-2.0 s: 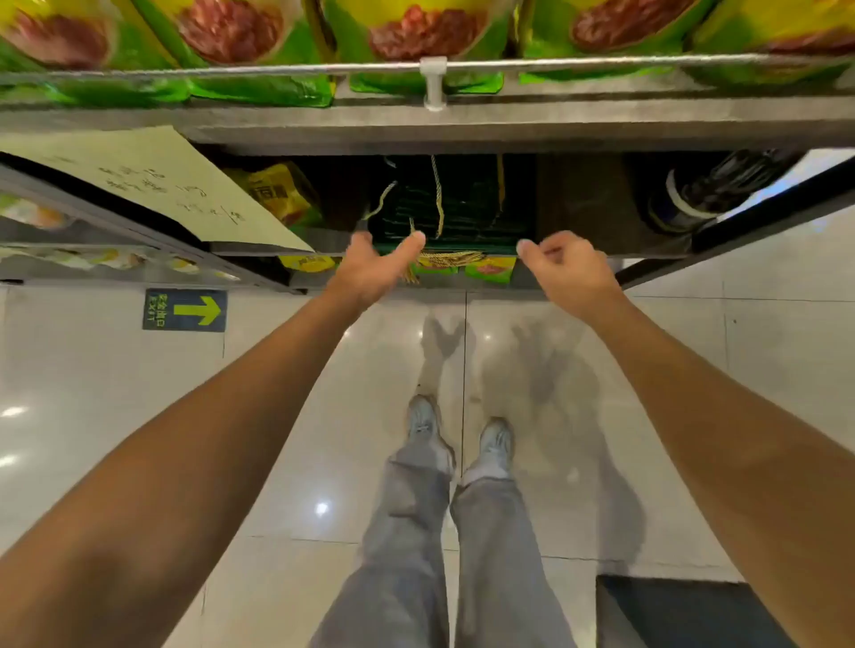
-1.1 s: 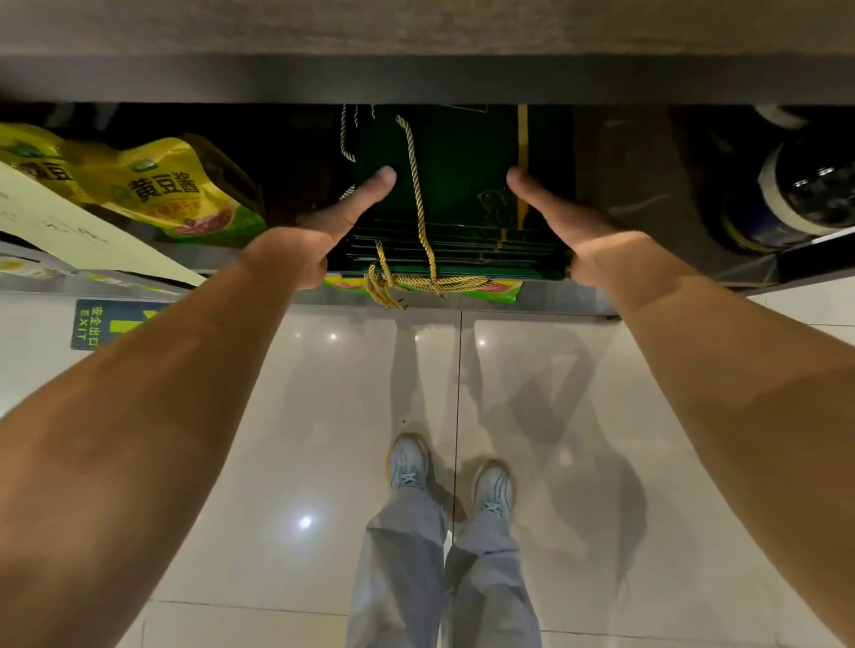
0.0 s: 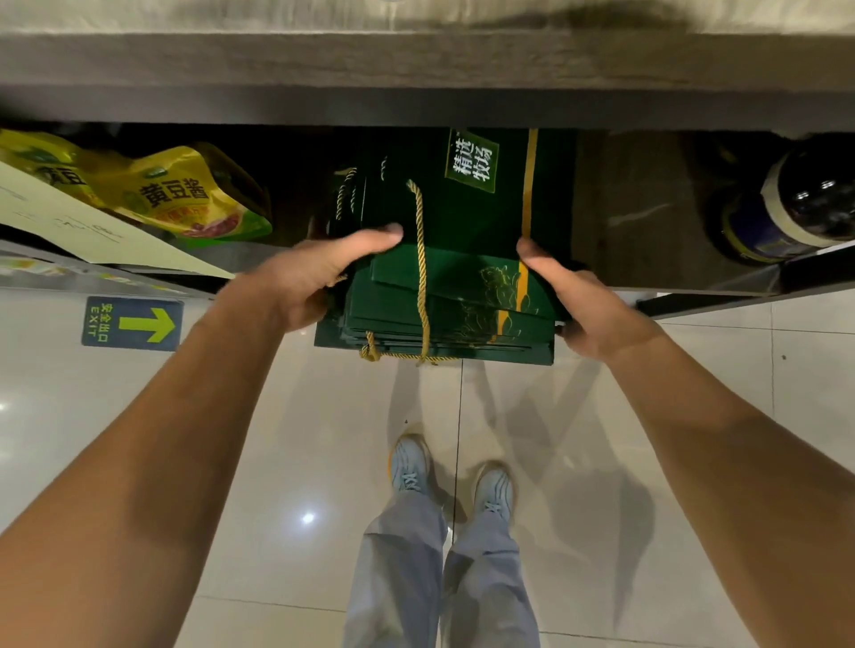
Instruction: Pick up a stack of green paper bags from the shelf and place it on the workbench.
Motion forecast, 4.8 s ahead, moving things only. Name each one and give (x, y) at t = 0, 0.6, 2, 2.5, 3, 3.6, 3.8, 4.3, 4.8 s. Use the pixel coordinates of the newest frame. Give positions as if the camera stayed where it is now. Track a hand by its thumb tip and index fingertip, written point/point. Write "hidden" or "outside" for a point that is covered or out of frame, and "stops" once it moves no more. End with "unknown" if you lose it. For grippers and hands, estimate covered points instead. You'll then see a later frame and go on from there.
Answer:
stack of green paper bags: (448, 240) (455, 240) (495, 338) outside hidden hidden hidden hidden hidden
green paper bag with gold rope handles: (468, 207) (469, 229) (507, 329) (752, 569) hidden hidden hidden hidden hidden
left hand: (406, 236)/(397, 251) (423, 202)/(392, 252) (413, 346)/(405, 338) (587, 609)/(503, 511) unknown
right hand: (515, 237)/(527, 267) (495, 265)/(511, 279) (554, 372)/(553, 365) outside/(777, 609) unknown

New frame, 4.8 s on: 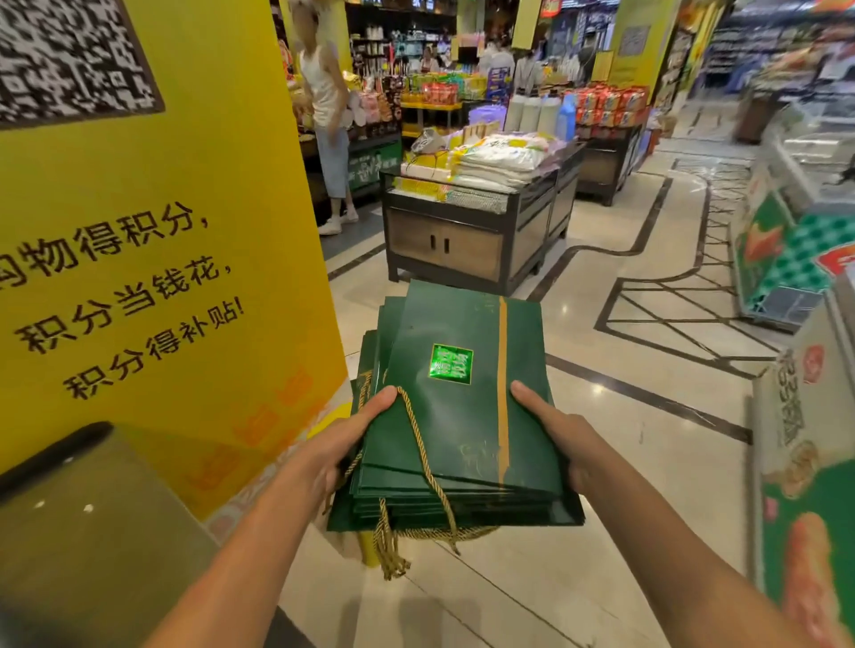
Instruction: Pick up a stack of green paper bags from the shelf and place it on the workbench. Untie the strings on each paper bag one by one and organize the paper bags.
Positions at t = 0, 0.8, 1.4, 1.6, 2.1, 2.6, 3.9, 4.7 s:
stack of green paper bags: (454, 417) (308, 351) (7, 567) outside outside outside outside outside
green paper bag with gold rope handles: (466, 385) (298, 329) outside outside outside outside outside outside
left hand: (402, 393)/(404, 422) (267, 353)/(271, 398) outside outside outside outside outside outside
right hand: (511, 388)/(514, 412) (327, 307)/(332, 327) (11, 492)/(38, 515) outside outside outside outside outside

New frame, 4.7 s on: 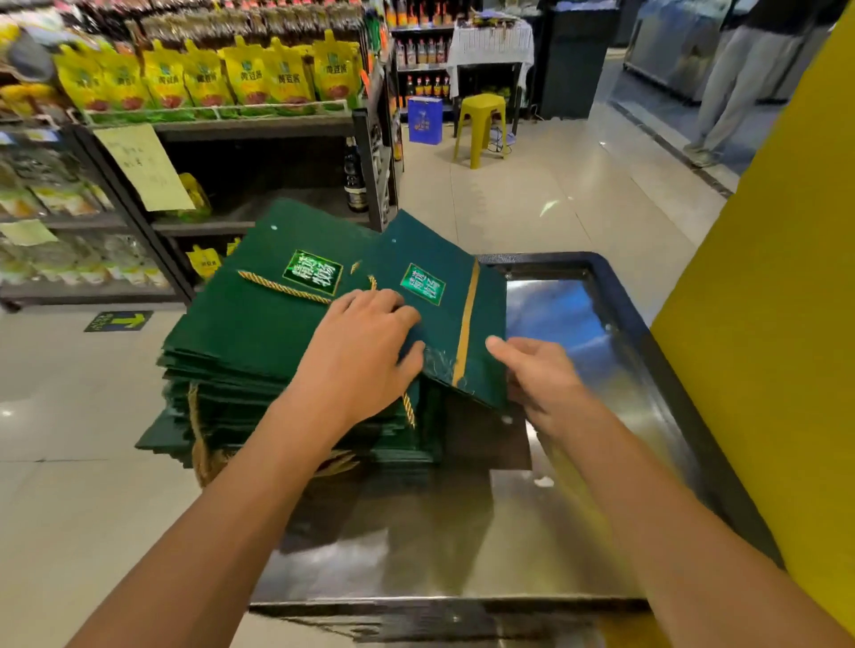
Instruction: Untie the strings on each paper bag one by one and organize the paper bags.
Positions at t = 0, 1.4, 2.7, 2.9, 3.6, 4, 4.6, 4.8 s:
green paper bag with gold rope handles: (430, 307) (493, 528) (574, 598) (572, 586) (565, 560) outside outside outside
left hand: (421, 340)/(412, 321) (490, 615)/(474, 579) outside/(522, 601) outside/(514, 589) outside/(509, 582) outside/(527, 615) outside/(508, 639) outside
right hand: (486, 346)/(480, 349) (655, 625)/(674, 555) (735, 634)/(759, 589) (733, 614)/(750, 587) outside outside outside outside

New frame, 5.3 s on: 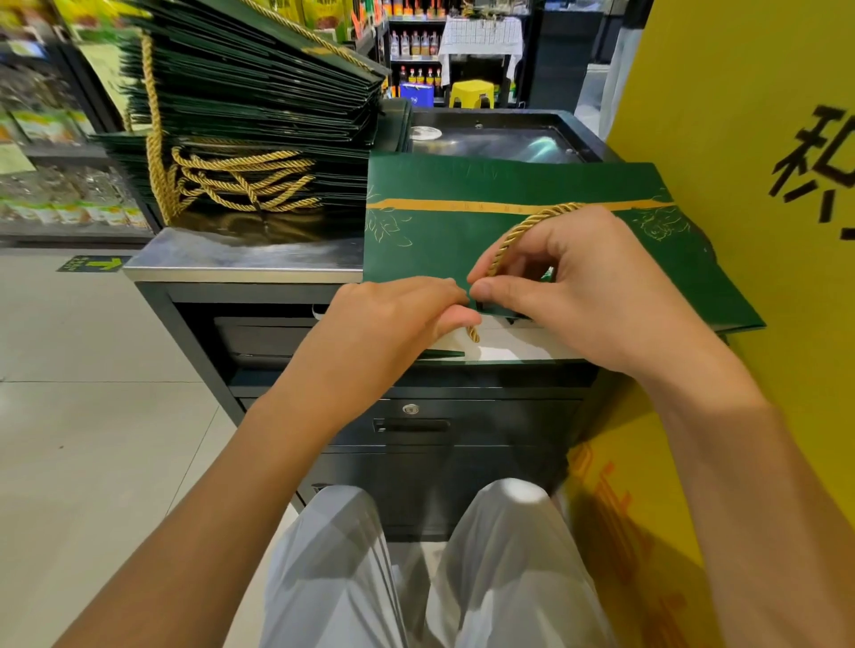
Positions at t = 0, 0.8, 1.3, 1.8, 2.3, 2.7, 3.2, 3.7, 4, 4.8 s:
green paper bag with gold rope handles: (534, 247) (522, 269) (510, 272) (511, 273) (514, 266) (532, 268) (505, 83) (514, 175) (447, 209) (413, 253)
left hand: (472, 304)/(456, 293) (470, 294)/(452, 272) (496, 322)/(457, 314) (467, 315)/(454, 328) (430, 324)/(402, 289) (380, 302)/(392, 278) (363, 222)/(401, 238) (383, 271)/(379, 227) (307, 253)/(312, 220) (306, 257)/(263, 198)
right hand: (471, 287)/(471, 294) (488, 305)/(473, 298) (489, 297)/(467, 290) (488, 292)/(474, 299) (494, 304)/(497, 291) (469, 391)/(474, 264) (584, 189)/(547, 114) (592, 190)/(580, 168) (608, 214)/(548, 291) (507, 233)/(493, 199)

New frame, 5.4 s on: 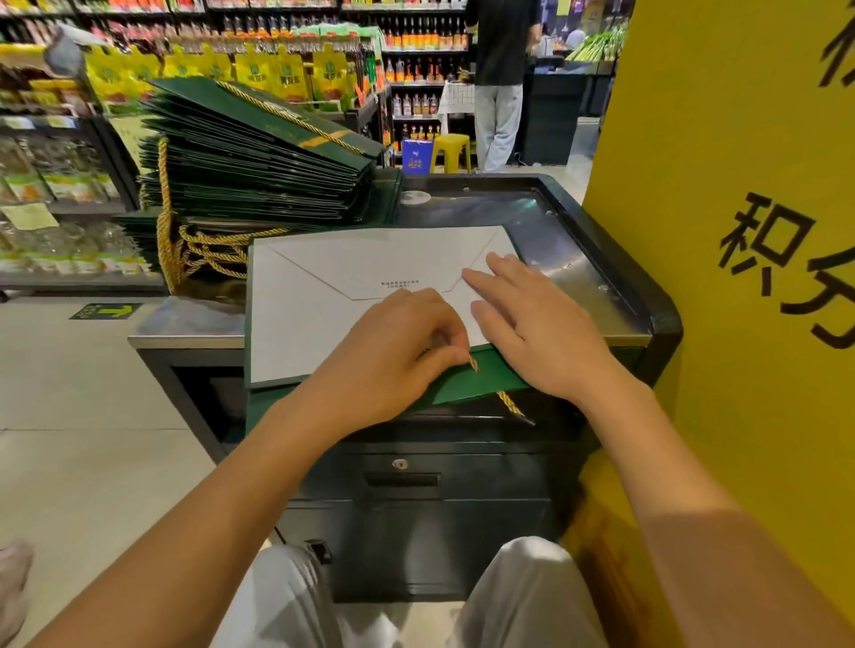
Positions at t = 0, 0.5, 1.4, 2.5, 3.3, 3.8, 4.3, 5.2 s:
green paper bag with gold rope handles: (394, 321) (390, 332) (389, 326) (403, 330) (452, 289) (410, 326) (385, 325) (383, 324)
left hand: (470, 348)/(467, 350) (411, 310)/(413, 296) (322, 311)/(334, 305) (244, 313)/(267, 301) (324, 378)/(323, 347) (270, 355)/(286, 332) (256, 344)/(259, 322) (458, 363)/(456, 357)
right hand: (478, 303)/(465, 268) (476, 303)/(463, 269) (479, 302)/(464, 269) (403, 383)/(371, 294) (475, 315)/(456, 297) (475, 416)/(452, 435) (469, 322)/(448, 292) (467, 318)/(446, 289)

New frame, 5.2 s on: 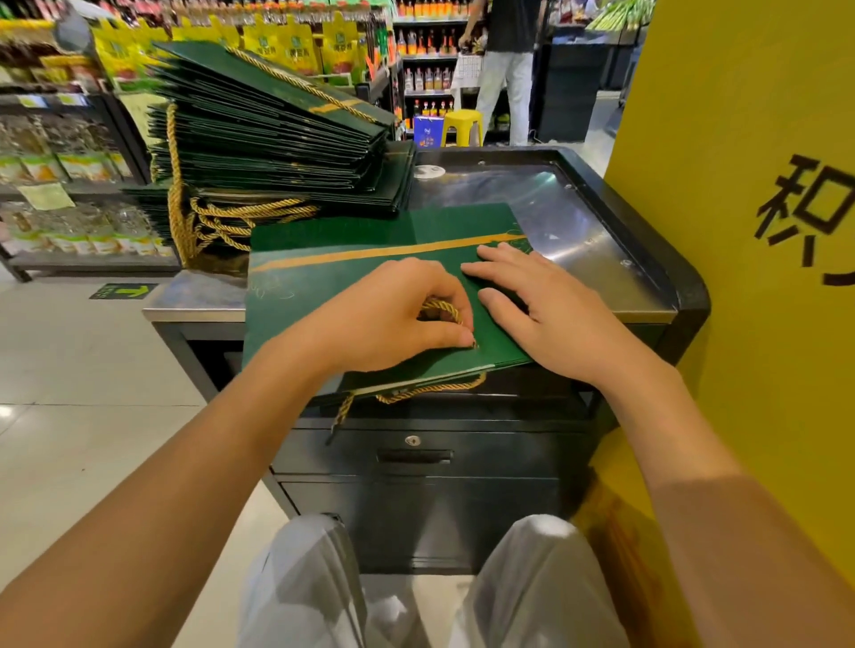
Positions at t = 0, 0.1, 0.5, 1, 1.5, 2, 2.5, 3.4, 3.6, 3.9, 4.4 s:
green paper bag with gold rope handles: (398, 297) (396, 298) (401, 298) (395, 296) (393, 298) (396, 298) (392, 313) (469, 304) (502, 265) (520, 213) (504, 180)
left hand: (475, 336)/(473, 330) (469, 324)/(469, 325) (411, 245)/(407, 251) (372, 374)/(365, 358) (320, 280)/(327, 287) (272, 348)/(210, 304) (277, 387)/(270, 353) (355, 328)/(285, 222) (392, 273)/(405, 225) (439, 208)/(447, 178) (446, 188)/(452, 166)
right hand: (484, 291)/(463, 262) (484, 290)/(463, 261) (484, 288)/(463, 259) (483, 287)/(460, 259) (483, 290)/(460, 261) (480, 290)/(459, 260) (471, 311)/(465, 264) (551, 278)/(561, 247) (578, 270)/(592, 234) (562, 215)/(592, 187) (537, 174)/(551, 183)

